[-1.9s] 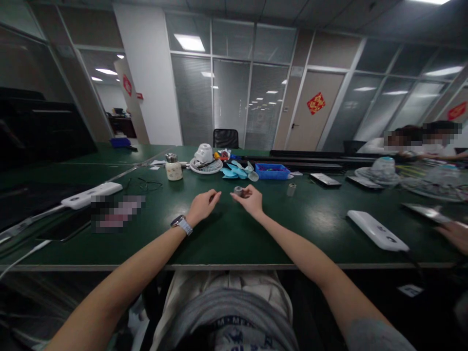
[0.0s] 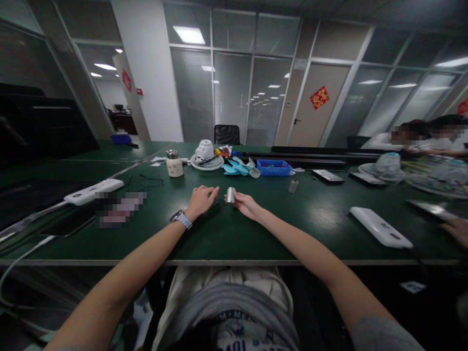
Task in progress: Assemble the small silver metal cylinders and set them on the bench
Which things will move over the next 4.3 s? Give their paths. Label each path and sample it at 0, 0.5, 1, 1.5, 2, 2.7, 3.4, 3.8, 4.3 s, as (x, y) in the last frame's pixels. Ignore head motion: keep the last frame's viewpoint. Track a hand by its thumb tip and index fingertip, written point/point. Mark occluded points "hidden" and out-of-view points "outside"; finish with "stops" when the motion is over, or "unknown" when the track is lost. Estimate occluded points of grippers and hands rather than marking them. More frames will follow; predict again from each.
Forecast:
small silver metal cylinder: (230, 195) (233, 196) (242, 187) (310, 181) (316, 188) (314, 192) stops
tiny dark screw: (218, 204) (218, 204) (218, 204) (218, 204) (218, 204) (219, 202) (314, 183) (314, 183) hidden
right hand: (231, 192)/(229, 192) (230, 195)/(230, 193) (239, 194)/(242, 183) (302, 180)/(314, 177) (311, 187)/(328, 182) (220, 198)/(221, 197) (317, 184)/(319, 184) stops

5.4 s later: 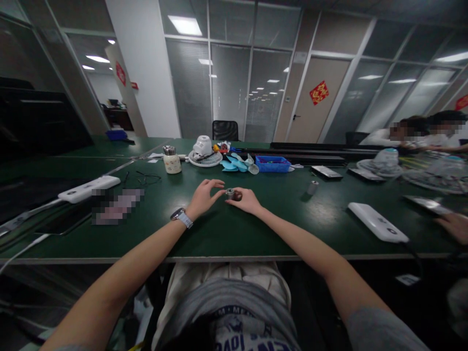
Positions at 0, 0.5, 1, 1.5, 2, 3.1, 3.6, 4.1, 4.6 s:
small silver metal cylinder: (230, 194) (228, 198) (230, 195) (231, 198) (230, 198) (239, 188) (293, 180) stops
tiny dark screw: hidden hidden (220, 194) (221, 201) (221, 200) hidden hidden (218, 200) (253, 172)
left hand: (225, 191)/(224, 184) (226, 194)/(228, 188) (220, 192)/(217, 187) (221, 200)/(221, 192) (221, 198)/(220, 191) (219, 195)/(220, 190) (217, 195)/(219, 191) (211, 191)/(214, 190) (212, 190)/(213, 189)
right hand: (227, 202)/(228, 192) (226, 204)/(226, 193) (227, 204)/(226, 192) (229, 203)/(224, 193) (227, 205)/(226, 194) (239, 185)/(234, 189) (288, 180)/(293, 179) (242, 188)/(244, 182) (252, 173)/(253, 174)

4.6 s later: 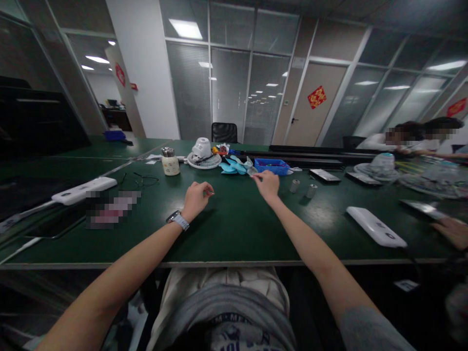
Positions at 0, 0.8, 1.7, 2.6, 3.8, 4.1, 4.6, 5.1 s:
small silver metal cylinder: (312, 191) hidden (301, 174) (228, 200) (225, 202) (225, 200) (232, 194) (231, 196)
tiny dark screw: (253, 175) (294, 178) hidden hidden hidden hidden hidden hidden
left hand: (211, 193)/(212, 192) (211, 195)/(213, 196) (213, 195)/(214, 195) (226, 197)/(227, 194) (213, 201)/(217, 187) (210, 201)/(216, 187) (216, 197)/(217, 187) (215, 197)/(217, 187)
right hand: (252, 176)/(253, 177) (299, 177)/(299, 179) (294, 174)/(309, 165) (221, 208)/(223, 186) (224, 202)/(222, 194) (221, 207)/(221, 194) (231, 192)/(230, 190) (228, 194)/(232, 189)

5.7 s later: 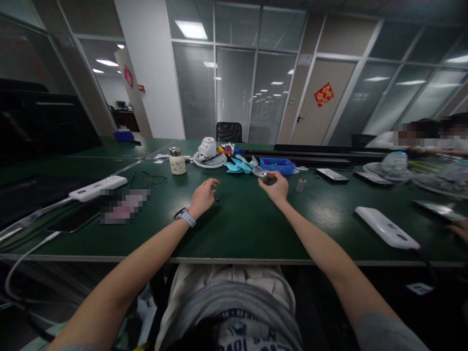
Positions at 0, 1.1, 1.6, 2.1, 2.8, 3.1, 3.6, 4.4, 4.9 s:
small silver metal cylinder: (265, 177) (316, 190) stops
small silver metal cylinder: (301, 185) (301, 185) (301, 185) (301, 185) (299, 183) (298, 183) (233, 192) (232, 197) (235, 196)
left hand: (213, 191)/(219, 184) (208, 195)/(217, 188) (212, 193)/(218, 189) (211, 193)/(217, 189) (211, 193)/(218, 189) (212, 193)/(218, 190) (228, 193)/(230, 187) (227, 190)/(226, 190) (222, 201)/(224, 191)
right hand: (261, 180)/(266, 173) (229, 196)/(231, 191) (218, 201)/(220, 196) (304, 174)/(303, 173) (302, 180)/(312, 175) (293, 181)/(300, 176) (229, 201)/(230, 186) (230, 203)/(230, 191) (231, 203)/(232, 193)

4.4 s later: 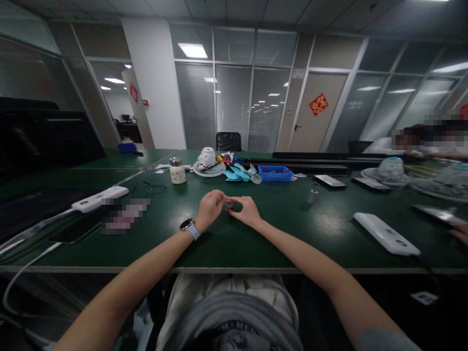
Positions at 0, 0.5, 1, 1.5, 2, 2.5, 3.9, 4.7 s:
left hand: (225, 198)/(224, 198) (221, 209)/(222, 199) (220, 208)/(224, 201) (218, 208)/(224, 201) (219, 208)/(224, 202) (219, 209)/(224, 201) (217, 204)/(221, 200) (218, 204)/(221, 201)
right hand: (228, 211)/(228, 199) (229, 211)/(230, 201) (230, 209)/(230, 198) (231, 208)/(234, 199) (234, 203)/(235, 198) (235, 204)/(235, 197) (234, 212)/(232, 197) (232, 208)/(233, 197)

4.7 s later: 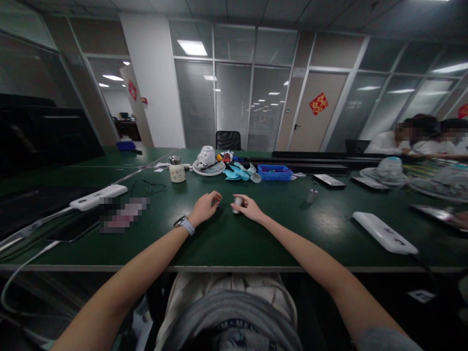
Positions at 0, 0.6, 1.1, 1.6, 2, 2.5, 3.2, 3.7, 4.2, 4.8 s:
right hand: (232, 207)/(233, 196) (231, 209)/(233, 197) (232, 211)/(232, 197) (233, 205)/(236, 200) (242, 219)/(238, 205) (245, 209)/(243, 194) (241, 209)/(238, 199) (241, 212)/(236, 198) (238, 214)/(236, 199) (238, 215)/(238, 205)

